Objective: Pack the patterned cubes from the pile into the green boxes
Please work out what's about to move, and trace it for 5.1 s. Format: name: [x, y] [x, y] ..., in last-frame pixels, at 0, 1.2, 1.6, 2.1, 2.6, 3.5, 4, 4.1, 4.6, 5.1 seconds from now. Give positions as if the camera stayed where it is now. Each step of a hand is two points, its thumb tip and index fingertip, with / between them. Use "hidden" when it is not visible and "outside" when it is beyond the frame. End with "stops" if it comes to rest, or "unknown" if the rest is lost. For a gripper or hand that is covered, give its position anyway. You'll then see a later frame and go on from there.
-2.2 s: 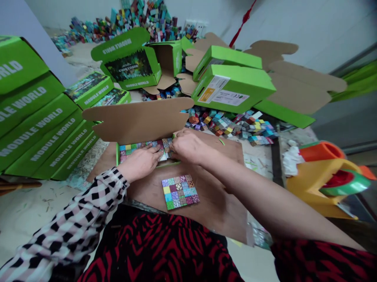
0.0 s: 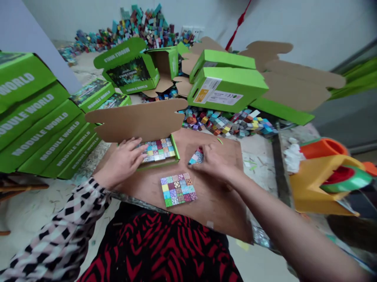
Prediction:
small strip of patterned cubes: [197, 157] [207, 165] [208, 169] [210, 171] [211, 165] [215, 166] [215, 165] [215, 164] [217, 164] [219, 166]
left hand: [146, 156]/[147, 147] [196, 163]/[199, 162] [197, 169]/[201, 166] [203, 169]/[199, 167] [210, 174]/[206, 163] [213, 172]/[206, 160] [209, 167]/[204, 163] [209, 166]/[203, 162] [209, 166]/[205, 161] [209, 168]/[210, 161]
right hand: [193, 165]/[199, 153] [206, 172]/[205, 165] [226, 181]/[223, 170] [224, 173]/[203, 158] [220, 178]/[208, 159] [220, 176]/[213, 151] [222, 171]/[215, 157] [220, 168]/[216, 161] [222, 168]/[219, 163] [226, 172]/[223, 163]

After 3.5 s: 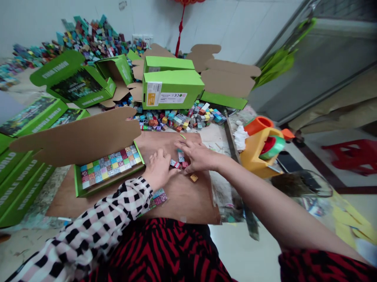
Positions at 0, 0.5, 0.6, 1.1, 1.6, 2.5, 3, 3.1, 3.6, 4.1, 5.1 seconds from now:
small strip of patterned cubes: [179, 162] [179, 161] [179, 160] [181, 160] [183, 161] [107, 173] [109, 177] [109, 177] [112, 176] [118, 172] [121, 173]
left hand: [177, 169]/[170, 159] [173, 165]/[170, 162] [173, 164]/[169, 162] [174, 164]/[171, 160] [174, 165]/[174, 159] [97, 182]/[107, 171] [94, 185]/[107, 180] [94, 185]/[107, 180] [99, 181]/[107, 178] [112, 175]/[116, 177] [120, 173]/[118, 174]
right hand: [185, 171]/[175, 149] [185, 165]/[178, 154] [184, 163]/[180, 157] [185, 163]/[183, 158] [189, 166]/[187, 157] [119, 167]/[121, 170] [121, 172]/[123, 173] [123, 172]/[124, 173] [126, 170]/[126, 174] [128, 169]/[127, 173] [126, 170]/[122, 174]

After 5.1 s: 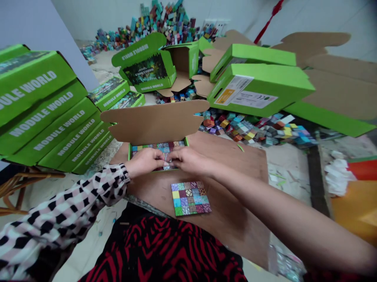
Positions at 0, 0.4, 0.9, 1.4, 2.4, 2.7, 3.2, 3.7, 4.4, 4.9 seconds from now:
small grey cube piece: hidden hidden hidden hidden [258, 151] [248, 164] [223, 163] [183, 156] [175, 159] [177, 157]
left hand: [166, 164]/[163, 164] [163, 165]/[162, 166] [163, 166]/[161, 162] [170, 165]/[160, 162] [169, 165]/[160, 163] [169, 163]/[160, 164] [169, 163]/[172, 163] [174, 166]/[180, 166] [174, 167]/[175, 169] [172, 167]/[176, 168]
right hand: [173, 163]/[168, 166] [171, 163]/[166, 164] [184, 161]/[184, 163] [250, 199]/[243, 200] [253, 154]/[257, 155] [245, 171]/[249, 161] [224, 164]/[220, 165] [190, 156]/[184, 153] [183, 161]/[184, 165] [184, 157]/[182, 157]

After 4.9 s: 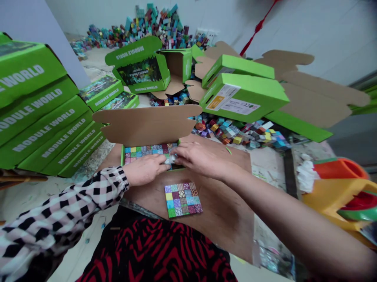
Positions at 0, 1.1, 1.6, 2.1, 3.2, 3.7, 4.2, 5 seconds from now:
left hand: [165, 168]/[169, 169] [166, 166]/[165, 167] [169, 166]/[168, 166] [169, 166]/[170, 167] [171, 167]/[168, 169] [172, 165]/[169, 162] [168, 162]/[166, 158] [136, 174]/[140, 172]
right hand: [177, 159]/[175, 159] [179, 162]/[174, 164] [181, 162]/[177, 164] [181, 163]/[182, 166] [180, 157]/[179, 161] unknown

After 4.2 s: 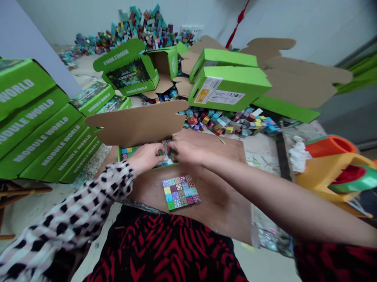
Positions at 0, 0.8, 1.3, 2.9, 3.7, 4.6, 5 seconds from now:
square slab of patterned cubes: [181, 192] [181, 192] [180, 192] [139, 152] [131, 158] stops
left hand: [164, 158]/[162, 154] [134, 172]/[137, 170] [170, 213]/[171, 180] [132, 157]/[130, 141] unknown

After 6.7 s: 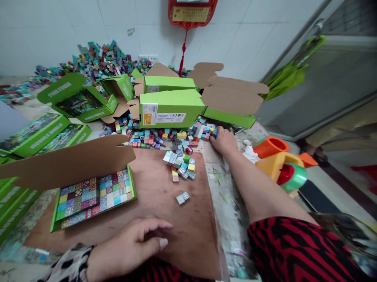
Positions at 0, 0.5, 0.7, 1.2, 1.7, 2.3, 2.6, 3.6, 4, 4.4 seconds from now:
block of blue and pink cubes: [213, 132] [228, 141] [212, 167] [149, 223] [152, 221] [128, 233] [125, 233] [132, 232] [128, 230] [122, 232]
block of maroon and brown cubes: hidden hidden hidden hidden hidden [157, 218] [156, 217] [145, 228] [143, 227] [138, 229]
grey-blue cube: hidden hidden hidden hidden hidden [165, 223] [165, 221] [157, 229] [166, 225] [168, 218]
left hand: [166, 243]/[173, 229] [134, 229]/[142, 218] [137, 245]/[149, 227] [128, 241]/[134, 225] [147, 232]/[154, 215] [124, 241]/[131, 222] [124, 244]/[131, 216] [136, 239]/[138, 218] [130, 243]/[131, 215] [117, 242]/[122, 215]
right hand: [211, 136]/[218, 129] [217, 144]/[228, 139] [198, 170]/[209, 153] [149, 242]/[146, 204] [153, 231]/[152, 209] [154, 225]/[155, 213] [156, 229]/[155, 207] [156, 234]/[146, 217] [160, 232]/[156, 213] [138, 239]/[134, 223]

